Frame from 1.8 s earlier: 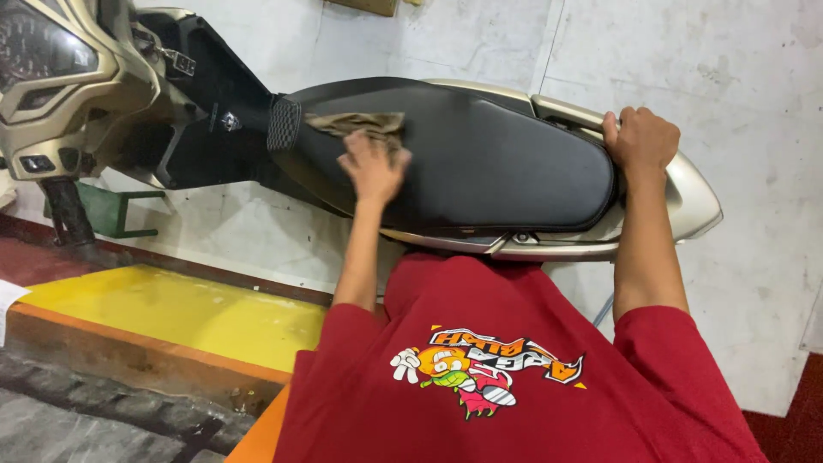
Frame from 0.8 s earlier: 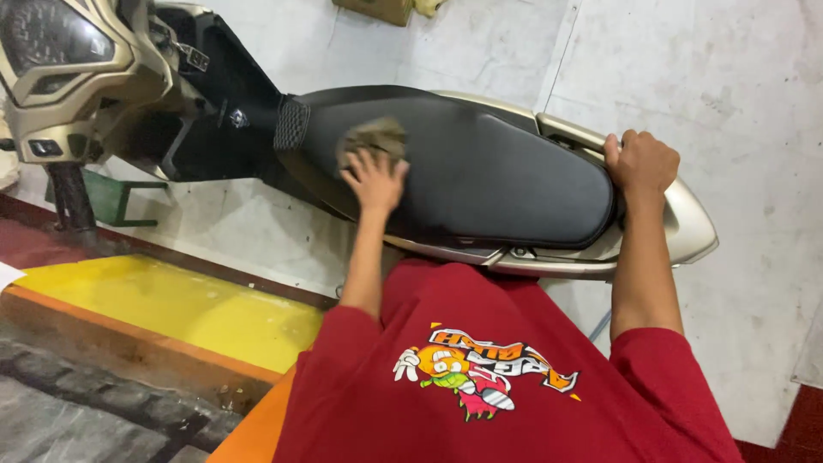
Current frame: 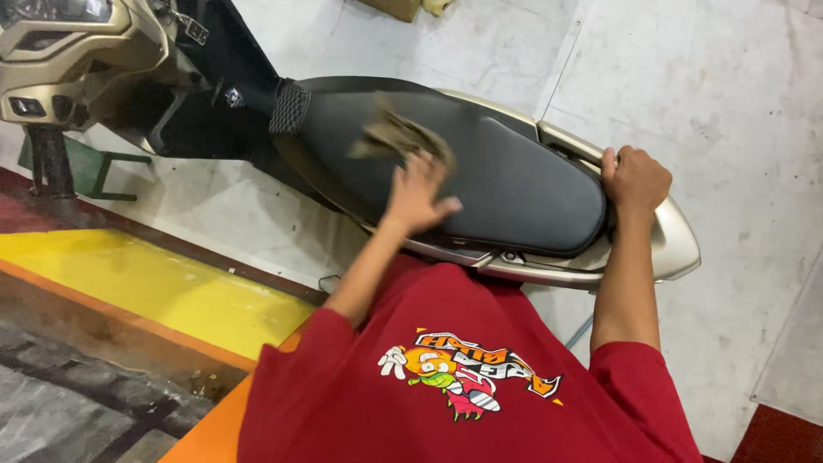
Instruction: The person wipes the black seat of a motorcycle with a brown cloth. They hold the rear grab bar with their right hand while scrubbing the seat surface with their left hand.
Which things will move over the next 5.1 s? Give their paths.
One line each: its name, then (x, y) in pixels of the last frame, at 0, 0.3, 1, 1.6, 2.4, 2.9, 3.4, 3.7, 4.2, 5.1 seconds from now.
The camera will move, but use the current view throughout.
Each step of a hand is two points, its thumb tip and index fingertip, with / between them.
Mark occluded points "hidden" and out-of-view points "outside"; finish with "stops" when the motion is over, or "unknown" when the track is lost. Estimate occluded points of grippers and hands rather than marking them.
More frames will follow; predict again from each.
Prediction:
brown cloth: (404, 136) (406, 157) (360, 112) (392, 108) (462, 155) (478, 142) (477, 141) (522, 185) (513, 187) (431, 135)
left hand: (452, 200)/(433, 163) (411, 181)/(402, 159) (403, 135)/(375, 119) (433, 160)/(415, 136) (480, 227)/(468, 189) (495, 219)/(484, 191) (503, 203)/(488, 180) (505, 217)/(498, 197) (542, 239)/(523, 213) (473, 164)/(448, 150)
right hand: (609, 150)/(622, 166) (607, 149)/(623, 163) (617, 150)/(633, 167) (620, 152)/(633, 169) (626, 160)/(637, 170) (636, 168)/(647, 176) unknown

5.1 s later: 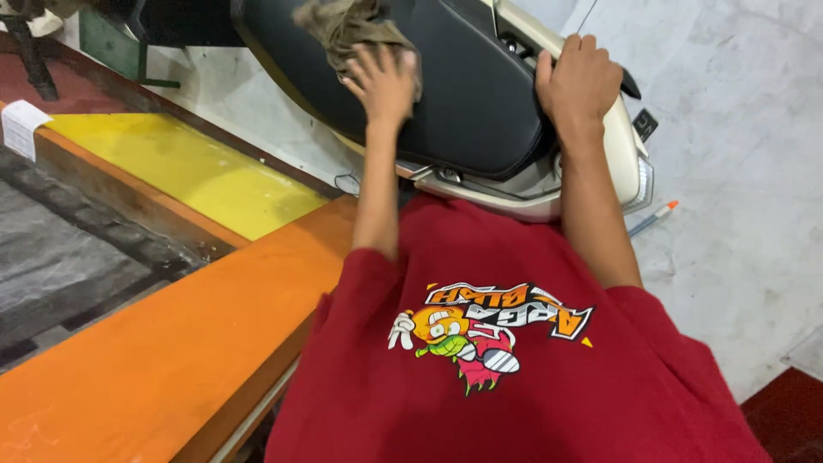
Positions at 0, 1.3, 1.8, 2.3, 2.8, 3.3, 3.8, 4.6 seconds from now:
brown cloth: (355, 31) (335, 58) (310, 53) (318, 18) (373, 30) (429, 89) (442, 72) (425, 21)
left hand: (409, 70)/(382, 52) (418, 100)/(385, 72) (360, 70)/(321, 39) (354, 37)/(329, 2) (375, 53)/(366, 16) (416, 107)/(421, 66) (446, 135)/(462, 99) (433, 54)/(418, 12)
right hand: (545, 56)/(572, 57) (527, 61)/(556, 62) (535, 57)/(563, 61) (556, 69)/(583, 63) (564, 82)/(593, 84) (568, 87)/(596, 87) (569, 80)/(595, 86) (576, 72)/(602, 79)

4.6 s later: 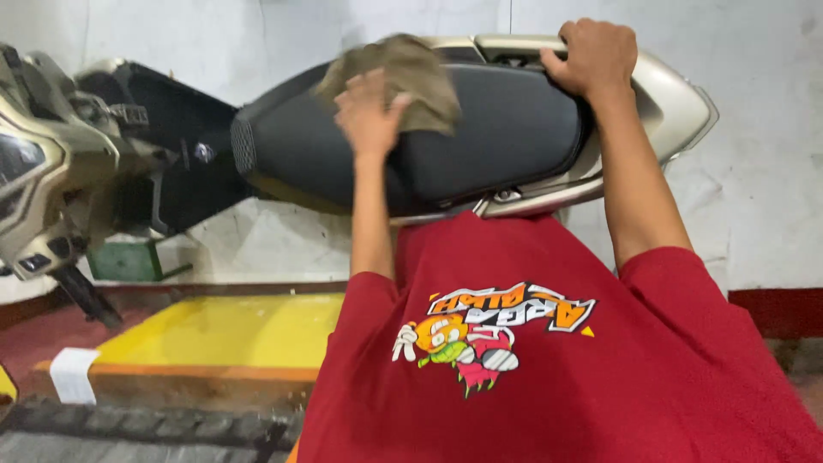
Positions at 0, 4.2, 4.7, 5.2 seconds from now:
brown cloth: (396, 82) (399, 126) (287, 101) (268, 99)
left hand: (415, 103)/(386, 79) (456, 161)/(443, 123) (356, 105)/(325, 80) (311, 83)/(297, 82)
right hand: (545, 54)/(569, 48) (582, 37)/(596, 42) (590, 29)/(593, 20) (587, 29)/(588, 24)

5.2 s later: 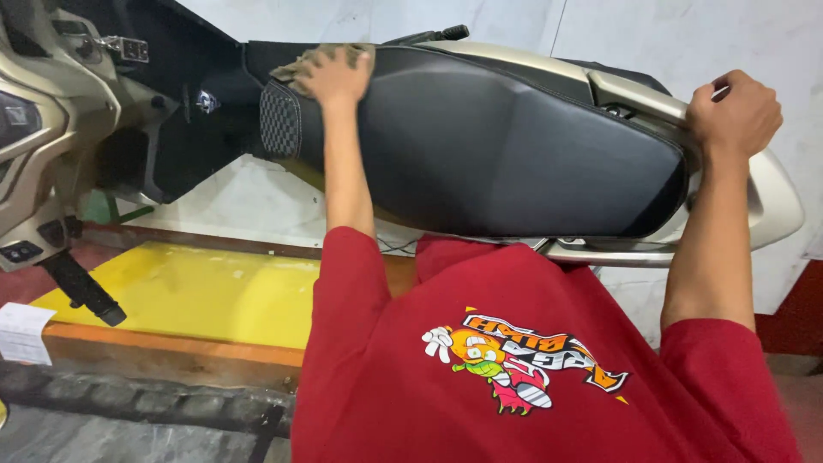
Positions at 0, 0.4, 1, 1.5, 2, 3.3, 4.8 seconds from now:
brown cloth: (319, 62) (409, 54) (345, 74) (309, 90) (440, 123) (521, 124) (546, 204)
left hand: (380, 56)/(356, 45) (421, 65)/(397, 56) (359, 90)/(329, 68) (349, 103)/(304, 89) (454, 206)/(435, 168) (536, 178)/(498, 147) (479, 209)/(489, 194)
right hand: (717, 102)/(716, 94) (712, 110)/(712, 101) (720, 106)/(718, 98) (728, 104)/(729, 90) (730, 103)/(731, 91) (693, 91)/(695, 88) (641, 216)/(623, 186)

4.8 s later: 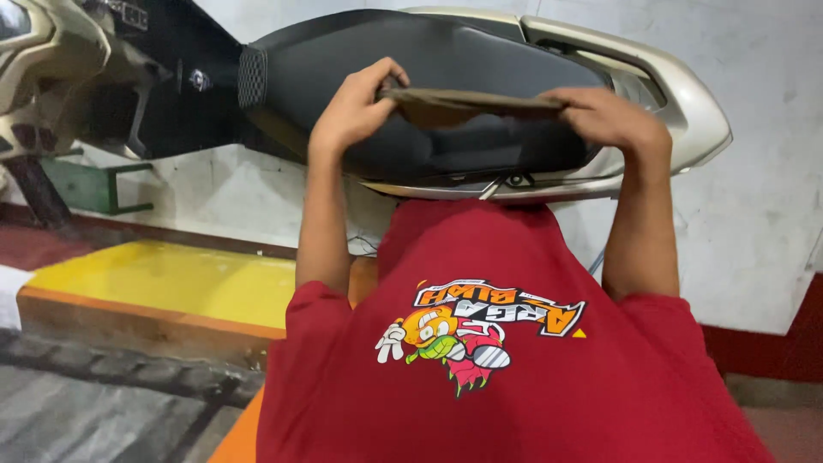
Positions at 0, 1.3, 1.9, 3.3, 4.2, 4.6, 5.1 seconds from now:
brown cloth: (465, 105) (525, 36) (473, 123) (433, 98) (512, 109) (357, 133) (335, 103)
left hand: (394, 101)/(402, 83) (446, 56)/(441, 27) (398, 178)/(402, 149) (454, 91)/(429, 65) (523, 107)/(513, 74) (396, 124)/(366, 110) (365, 103)/(341, 83)
right hand: (566, 123)/(544, 95) (620, 73)/(615, 65) (517, 205)/(530, 196) (637, 100)/(672, 60) (619, 107)/(647, 58) (622, 106)/(648, 66) (638, 106)/(655, 74)

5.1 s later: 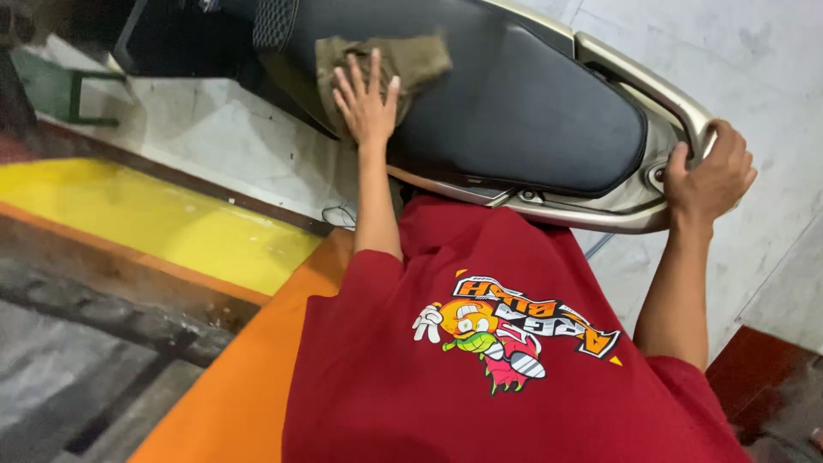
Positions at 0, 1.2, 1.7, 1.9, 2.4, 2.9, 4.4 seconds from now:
brown cloth: (375, 75) (421, 45) (450, 73) (534, 140) (554, 124) (549, 121) (505, 180)
left hand: (407, 83)/(386, 54) (462, 86)/(455, 42) (479, 109)/(485, 84) (538, 183)/(543, 164) (564, 178)/(580, 142) (581, 151)/(575, 107) (510, 172)/(496, 145)

